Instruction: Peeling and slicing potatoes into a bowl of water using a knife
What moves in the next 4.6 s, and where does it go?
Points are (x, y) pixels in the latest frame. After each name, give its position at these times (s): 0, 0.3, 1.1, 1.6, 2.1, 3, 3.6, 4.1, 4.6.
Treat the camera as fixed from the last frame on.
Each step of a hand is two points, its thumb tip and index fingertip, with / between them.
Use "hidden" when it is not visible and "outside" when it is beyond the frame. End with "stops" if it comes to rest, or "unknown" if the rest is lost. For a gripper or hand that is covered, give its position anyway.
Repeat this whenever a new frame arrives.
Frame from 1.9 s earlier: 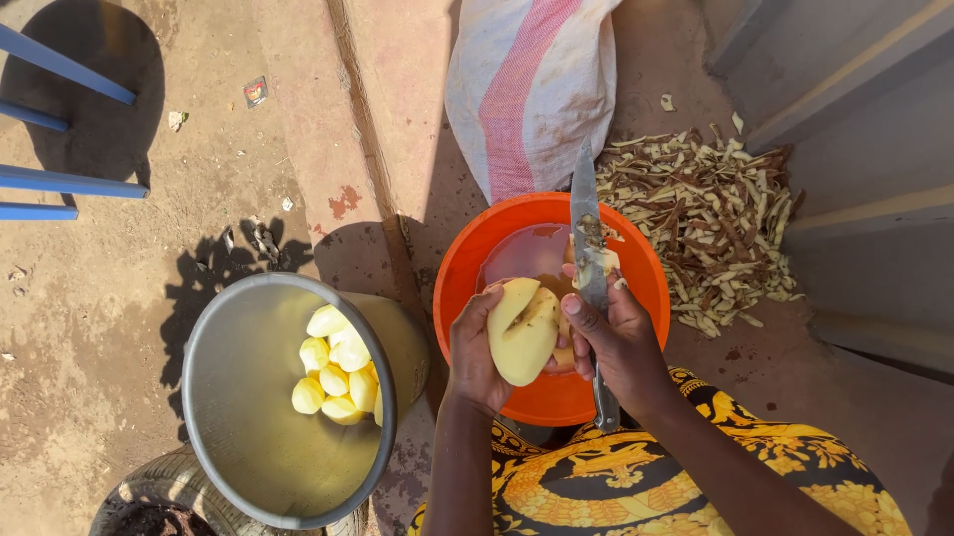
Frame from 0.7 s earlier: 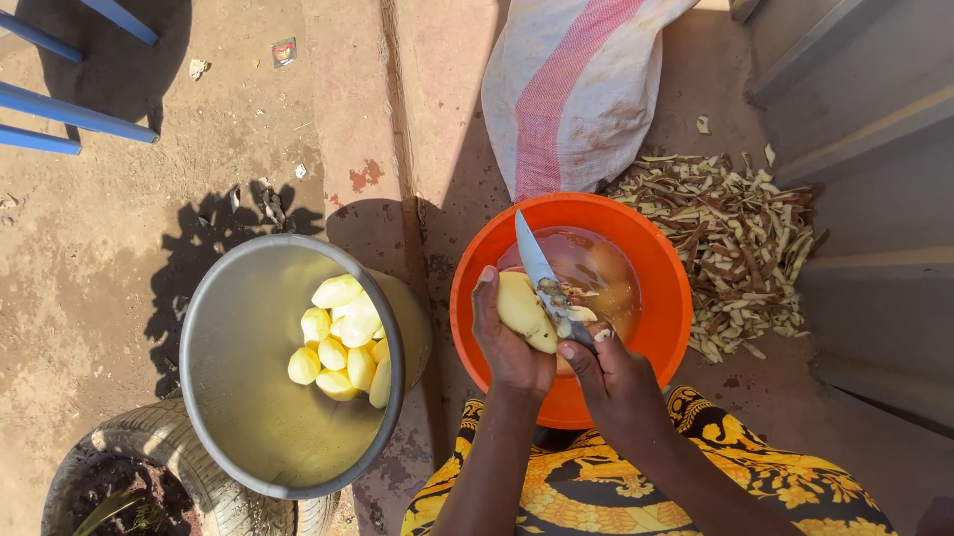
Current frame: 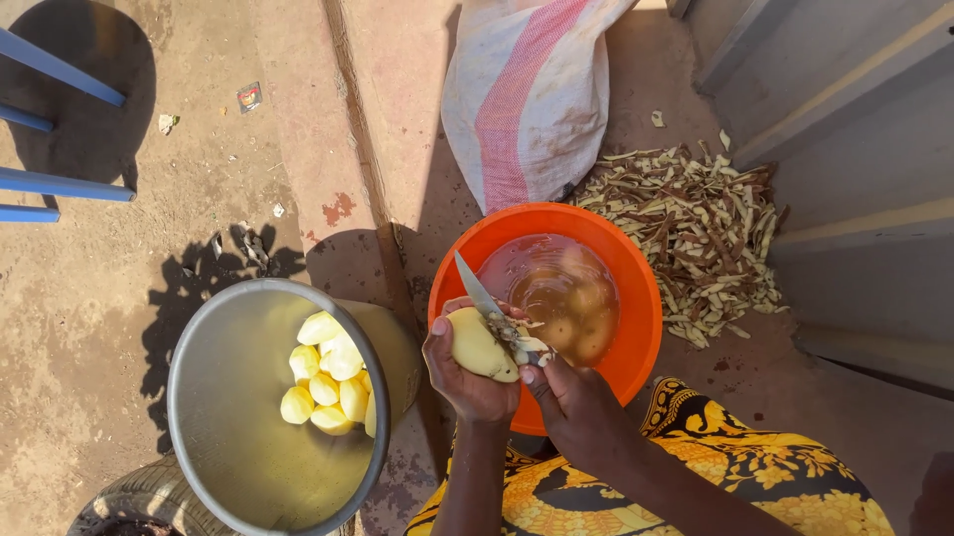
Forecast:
kitchen knife with black handle: (525, 345) (523, 344) (568, 311) (571, 305) (579, 310) (549, 315) (556, 311) (566, 321) (559, 320)
peeled potato with a deep groove: (483, 344) (481, 340) (501, 327) (508, 319) (519, 309) (502, 325) (502, 317) (512, 359) (507, 334)
left hand: (442, 320)/(485, 310) (433, 317)/(473, 304) (525, 321)/(477, 332) (527, 281)/(497, 279) (491, 270)/(526, 282) (456, 296)/(487, 292) (485, 295)/(491, 285) (512, 302)/(521, 307) (482, 289)/(499, 290)
right hand: (525, 374)/(534, 389) (526, 366)/(526, 384) (575, 343)/(575, 336) (581, 340)/(580, 339) (569, 320)/(571, 348) (545, 340)/(555, 363) (551, 331)/(555, 348) (564, 346)/(578, 367) (568, 329)/(572, 369)

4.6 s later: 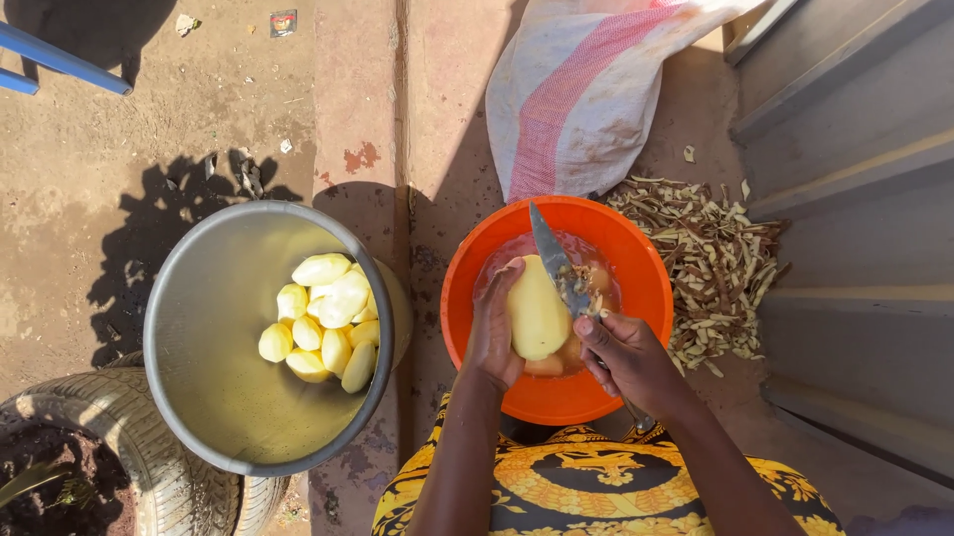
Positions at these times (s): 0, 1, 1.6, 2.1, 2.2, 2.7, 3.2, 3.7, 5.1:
kitchen knife with black handle: (581, 308) (602, 301) (588, 307) (592, 355) (600, 350) (626, 319) (627, 299) (605, 303) (593, 302)
peeled potato with a deep groove: (535, 308) (517, 301) (349, 290) hidden hidden hidden hidden hidden hidden
left hand: (525, 258)/(537, 264) (497, 257)/(512, 263) (481, 265)/(494, 274) (521, 273)/(492, 255) (531, 287)/(525, 278) (569, 283)/(543, 249) (551, 279)/(560, 285) (585, 277)/(584, 288) (553, 266)/(572, 271)
right hand: (589, 318)/(582, 359) (596, 304)/(591, 350) (581, 301)/(576, 347) (599, 323)/(574, 360) (609, 322)/(581, 359) (627, 300)/(604, 332) (618, 284)/(605, 317) (591, 315)/(600, 339) (583, 315)/(584, 336)

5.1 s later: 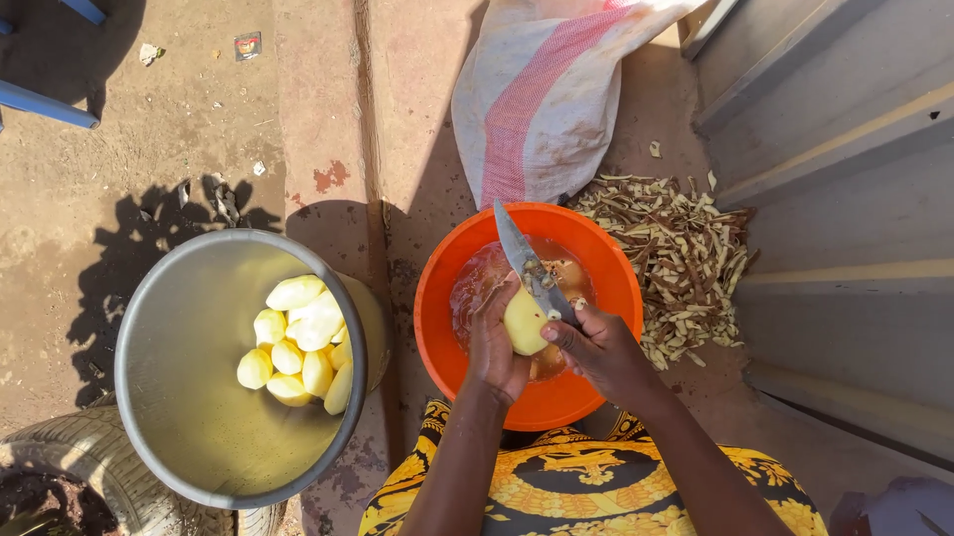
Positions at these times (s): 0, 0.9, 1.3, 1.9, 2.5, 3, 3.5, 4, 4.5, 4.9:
kitchen knife with black handle: (559, 310) (547, 314) (542, 324) (543, 322) (566, 292) (589, 293) (567, 306) (571, 335) (573, 351) (576, 321)
tapered peeled potato: (526, 320) (519, 326) (516, 332) (517, 327) (515, 311) (515, 307) (312, 323) hidden hidden hidden
left hand: (515, 277)/(536, 281) (512, 282)/(527, 292) (511, 288)/(526, 297) (506, 287)/(519, 294) (498, 269)/(522, 287) (498, 263)/(522, 281) (388, 276)/(422, 279) (546, 287)/(515, 278) (534, 271)/(530, 270) (519, 264)/(525, 278)
right hand: (549, 323)/(554, 344) (537, 333)/(546, 361) (538, 338)/(552, 367) (533, 332)/(549, 365) (560, 306)/(553, 332) (578, 287)/(573, 317) (553, 303)/(553, 328) (565, 320)/(557, 343) (566, 326)/(560, 339) (568, 297)/(560, 321)

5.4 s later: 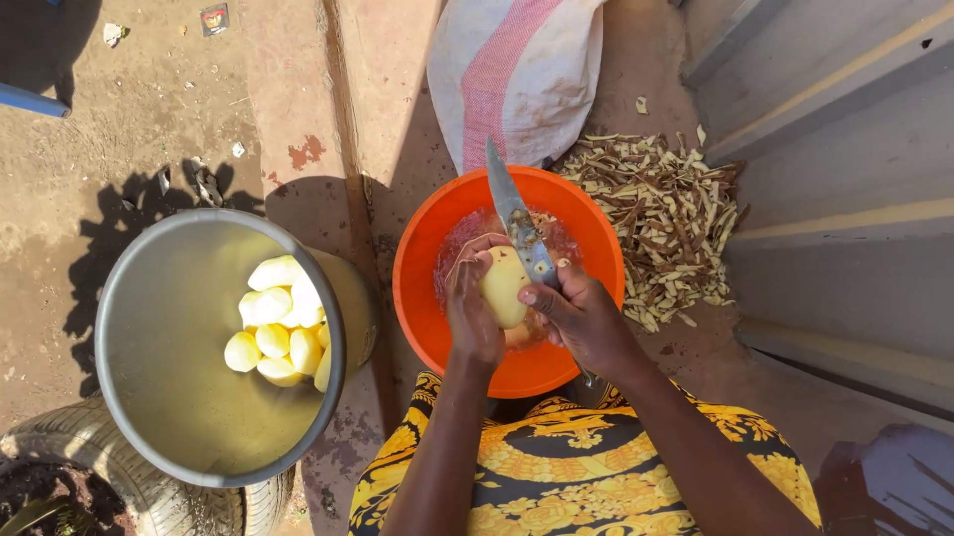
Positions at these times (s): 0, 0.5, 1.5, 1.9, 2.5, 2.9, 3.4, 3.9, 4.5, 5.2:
kitchen knife with black handle: (540, 268) (514, 284) (529, 262) (527, 268) (515, 291) (529, 269) (519, 285) (514, 286) (524, 275) (514, 292)
large peeled potato: (505, 286) (483, 292) (489, 283) (483, 289) (479, 303) (486, 299) (489, 302) (488, 302) stops
left hand: (490, 250)/(506, 241) (471, 251)/(490, 248) (435, 227)/(478, 257) (450, 236)/(488, 258) (456, 244)/(485, 275) (458, 245)/(491, 266) (458, 246)/(487, 279) (449, 247)/(478, 284) (447, 244)/(477, 266) (449, 248)/(477, 282)
right hand: (526, 285)/(538, 305) (513, 296)/(527, 332) (518, 277)/(523, 298) (520, 308)/(528, 319) (520, 328)/(535, 351) (526, 309)/(534, 328) (515, 316)/(529, 342) (521, 306)/(536, 348) (519, 315)/(524, 335) (519, 313)/(534, 356)

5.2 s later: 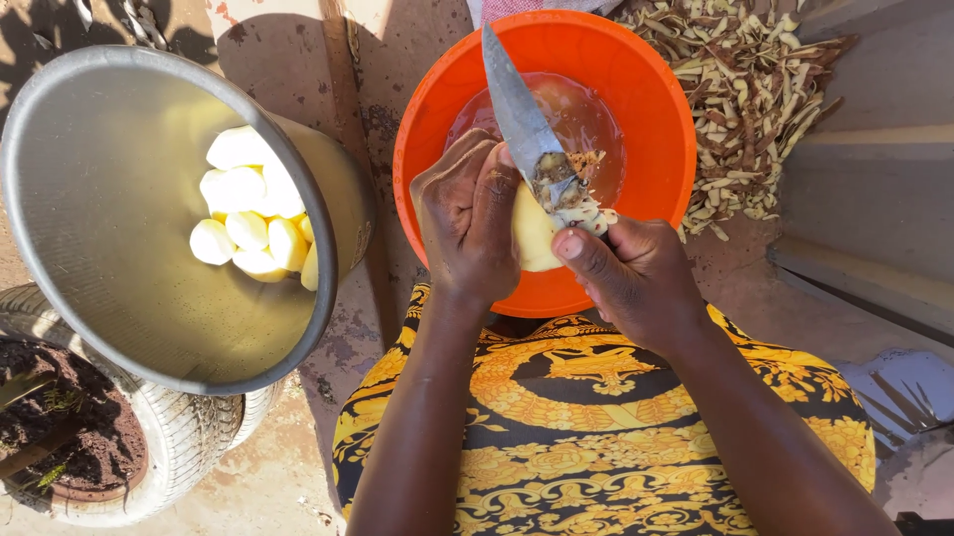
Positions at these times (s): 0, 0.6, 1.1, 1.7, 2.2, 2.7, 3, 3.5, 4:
kitchen knife with black handle: (569, 205) (607, 168) (608, 180) (614, 184) (587, 199) (599, 241) (629, 223) (610, 213) (604, 256)
large peeled potato: (538, 225) (536, 206) (511, 169) (504, 172) (217, 221) hidden hidden hidden hidden
oval peeled potato: hidden hidden hidden hidden hidden hidden hidden (497, 172) (524, 267)
left hand: (503, 140)/(536, 194) (502, 127)/(542, 157) (478, 108)/(526, 134) (453, 114)/(476, 129) (288, 184)/(338, 167) (520, 152)/(505, 120) (542, 128)/(530, 114) (489, 149)/(485, 149) (508, 246)/(529, 241)
right hand: (575, 236)/(584, 288) (597, 195)/(585, 249) (623, 164)/(593, 262) (613, 164)/(591, 229) (584, 179)/(570, 238) (599, 202)/(579, 228) (631, 203)/(608, 227) (608, 180)/(591, 200) (581, 241)/(579, 278)

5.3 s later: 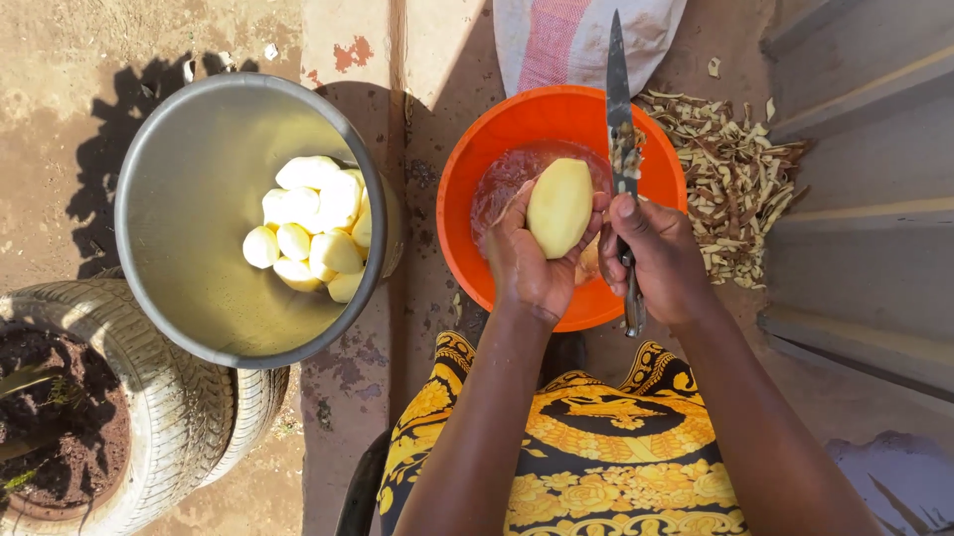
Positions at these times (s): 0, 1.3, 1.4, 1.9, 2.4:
kitchen knife with black handle: (626, 182) (530, 239) (553, 215) (581, 193) (598, 278)
oval peeled potato: (559, 207) (508, 206) (505, 212) (291, 237) hidden
left hand: (536, 184)/(565, 187) (476, 184)/(517, 181) (473, 184)/(504, 183) (393, 188)/(429, 198) (555, 187)/(531, 170)
right hand: (621, 199)/(609, 260) (536, 261)/(546, 286) (549, 241)/(555, 277) (567, 186)/(565, 239) (601, 241)/(584, 262)

